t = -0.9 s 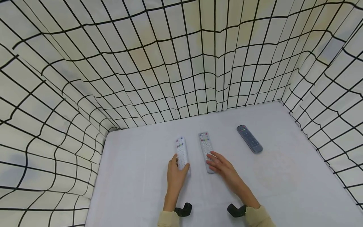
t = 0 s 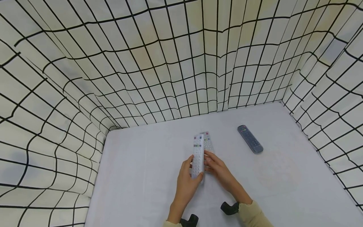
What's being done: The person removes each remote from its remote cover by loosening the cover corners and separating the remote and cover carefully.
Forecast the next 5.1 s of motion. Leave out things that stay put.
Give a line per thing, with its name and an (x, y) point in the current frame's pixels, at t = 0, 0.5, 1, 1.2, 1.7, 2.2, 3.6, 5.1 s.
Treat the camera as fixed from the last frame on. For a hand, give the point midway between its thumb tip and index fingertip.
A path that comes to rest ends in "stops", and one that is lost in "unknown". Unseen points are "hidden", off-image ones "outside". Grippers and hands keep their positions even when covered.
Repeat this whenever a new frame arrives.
white remote control in a clear cover: (198, 156) (202, 163) (201, 170) (193, 173) (179, 173) (182, 175) (190, 168) (190, 168)
left hand: (191, 163) (194, 170) (187, 177) (181, 176) (163, 166) (172, 167) (180, 166) (182, 165)
right hand: (198, 154) (200, 154) (206, 152) (203, 156) (191, 171) (185, 177) (181, 171) (181, 170)

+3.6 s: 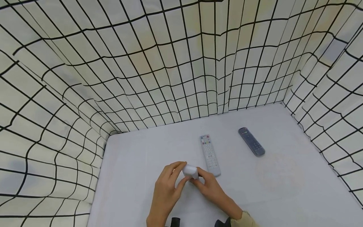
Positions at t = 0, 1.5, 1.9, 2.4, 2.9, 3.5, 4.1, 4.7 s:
right hand: (181, 175) (181, 175) (184, 169) (186, 170) (188, 169) (190, 167) stops

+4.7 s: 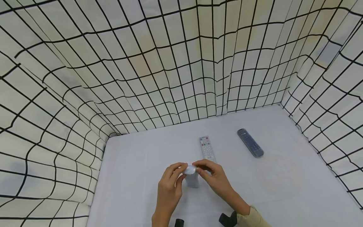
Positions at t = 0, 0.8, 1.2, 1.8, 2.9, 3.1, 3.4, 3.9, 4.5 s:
left hand: (179, 170) (177, 169) (173, 171) (171, 172) (177, 171) (175, 171) (174, 170) (177, 172) (177, 172)
right hand: (188, 167) (183, 171) (184, 172) stops

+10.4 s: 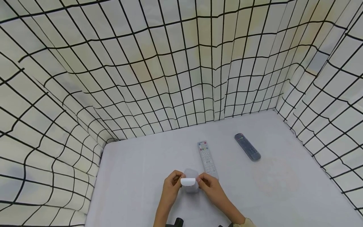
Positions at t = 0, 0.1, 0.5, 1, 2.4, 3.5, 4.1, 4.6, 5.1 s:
left hand: (179, 175) (179, 174) (178, 173) (179, 174) (178, 181) (178, 180) (180, 182) (177, 184) (177, 186)

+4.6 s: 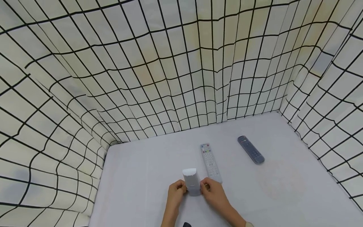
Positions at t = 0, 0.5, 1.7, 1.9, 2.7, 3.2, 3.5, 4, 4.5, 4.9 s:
white remote control in a clear cover: (192, 180) (192, 181) (192, 181) (192, 178) (195, 186) (206, 178) (213, 176) (215, 178) (220, 177) (222, 177)
left hand: (180, 186) (179, 189) (180, 186) (179, 186) (182, 188) (187, 191) (194, 195) (196, 201) (203, 200) (205, 202)
right hand: (193, 185) (195, 188) (196, 192) (195, 190) (190, 185) (198, 172) (206, 167) (209, 167) (214, 165) (216, 164)

